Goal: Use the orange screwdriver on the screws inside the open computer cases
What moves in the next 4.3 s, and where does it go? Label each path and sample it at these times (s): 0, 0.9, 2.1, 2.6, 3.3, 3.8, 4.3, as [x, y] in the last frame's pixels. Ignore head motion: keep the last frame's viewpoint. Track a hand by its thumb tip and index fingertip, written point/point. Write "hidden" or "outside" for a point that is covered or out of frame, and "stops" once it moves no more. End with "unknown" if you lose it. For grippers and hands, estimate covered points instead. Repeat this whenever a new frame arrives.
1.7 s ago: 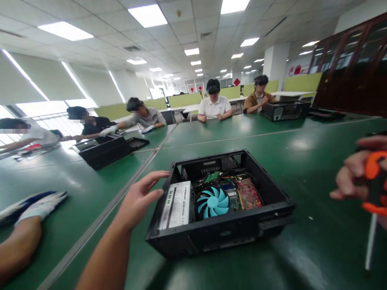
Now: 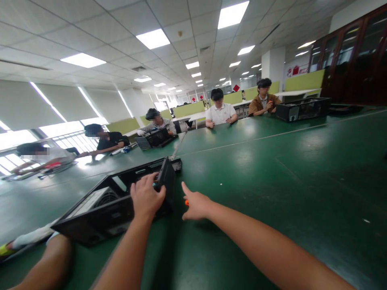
orange and black screwdriver: [187, 203] [277, 206] [286, 218] [275, 213] [276, 210] [280, 214] [284, 215]
black computer case with blue fan: [115, 205] [140, 197] stops
left hand: [163, 185]/[158, 174] [272, 220]/[266, 195] [274, 216]/[272, 205] [263, 205]/[262, 208] [267, 211]/[266, 202] [269, 213]/[266, 199] [272, 215]/[270, 203]
right hand: [183, 222]/[184, 183] [271, 200]/[267, 203] [276, 216]/[273, 218] [278, 209]/[276, 219] [279, 216]/[279, 219] [278, 212]/[272, 217] [281, 218]/[277, 217]

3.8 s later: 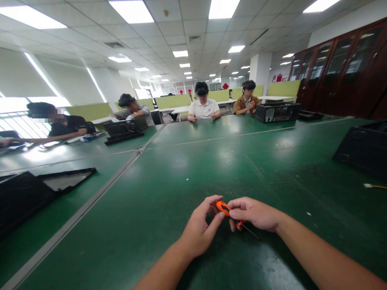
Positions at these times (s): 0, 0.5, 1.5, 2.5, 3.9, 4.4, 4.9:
orange and black screwdriver: [232, 216] [235, 217] [228, 209] [247, 245] hidden hidden outside
black computer case with orange cables: [364, 150] [364, 150] [364, 150] [364, 150] [324, 191] [304, 202] [274, 215]
left hand: [222, 215]/[221, 200] [223, 217]/[224, 204] [233, 234]/[236, 226] [229, 225]/[232, 204] [265, 148]/[258, 154] [269, 234]/[240, 226] [195, 186]/[190, 205]
right hand: [229, 214]/[225, 219] [231, 220]/[229, 219] [234, 204]/[229, 210] [233, 218]/[224, 216] unknown

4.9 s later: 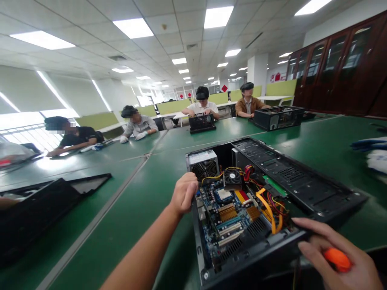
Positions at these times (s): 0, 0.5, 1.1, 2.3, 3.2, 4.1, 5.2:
orange and black screwdriver: [336, 259] [312, 154] [304, 155] [256, 146] [239, 166] [240, 176] [213, 170]
black computer case with orange cables: [263, 205] [252, 194] [247, 195] stops
black CPU cooler fan: [232, 178] [232, 178] [231, 175] [228, 190] stops
left hand: [194, 181]/[191, 195] [260, 214]/[255, 212] [227, 182]/[236, 168] [168, 189]/[179, 180] [179, 203]/[181, 193] [181, 202]/[181, 192] [184, 203]/[181, 193]
right hand: [300, 248]/[295, 226] [302, 154]/[295, 158] [306, 150]/[301, 151] [259, 146]/[259, 137] [238, 168]/[238, 165] [240, 177]/[236, 177] [215, 169]/[209, 169]

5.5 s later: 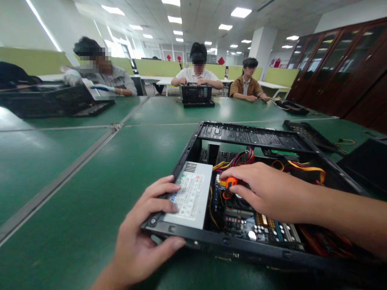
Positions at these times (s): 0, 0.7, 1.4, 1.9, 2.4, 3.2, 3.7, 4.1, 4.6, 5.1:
orange and black screwdriver: [229, 188] [237, 159] [231, 165] outside outside [201, 235] [111, 225] [197, 221] [246, 220] [201, 187]
black computer case with orange cables: [254, 197] [254, 197] [254, 197] [254, 197] [269, 203] [128, 211] outside outside stops
black CPU cooler fan: [238, 203] [238, 203] [238, 203] [238, 203] [249, 191] [184, 185] hidden hidden hidden hidden
left hand: [180, 230]/[176, 213] [181, 232]/[175, 215] [181, 234]/[176, 215] [166, 223]/[175, 195] [250, 216]/[256, 175] [190, 199]/[178, 171] outside [189, 236]/[196, 234] [236, 219]/[238, 201] [199, 185]/[189, 178]
right hand: [234, 186]/[220, 181] [241, 161]/[230, 159] [225, 170]/[232, 171] outside outside/[352, 188] unknown

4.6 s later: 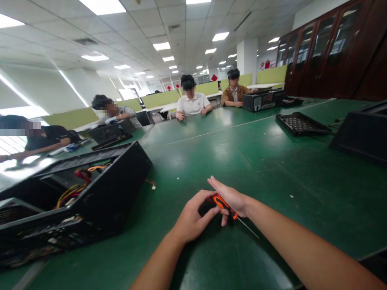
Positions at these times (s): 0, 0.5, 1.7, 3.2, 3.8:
orange and black screwdriver: [229, 209] [189, 188] [198, 201] [354, 244] [341, 235]
black computer case with perforated panel: [363, 135] [363, 135] [363, 135] [209, 213] [197, 209]
left hand: [218, 209]/[219, 194] [185, 186]/[179, 182] [204, 203]/[200, 188] [208, 192]/[209, 178] [280, 212]/[262, 180]
right hand: [211, 178]/[202, 191] [207, 192]/[204, 200] [215, 207]/[205, 184] [354, 230]/[328, 222] [339, 218]/[319, 211]

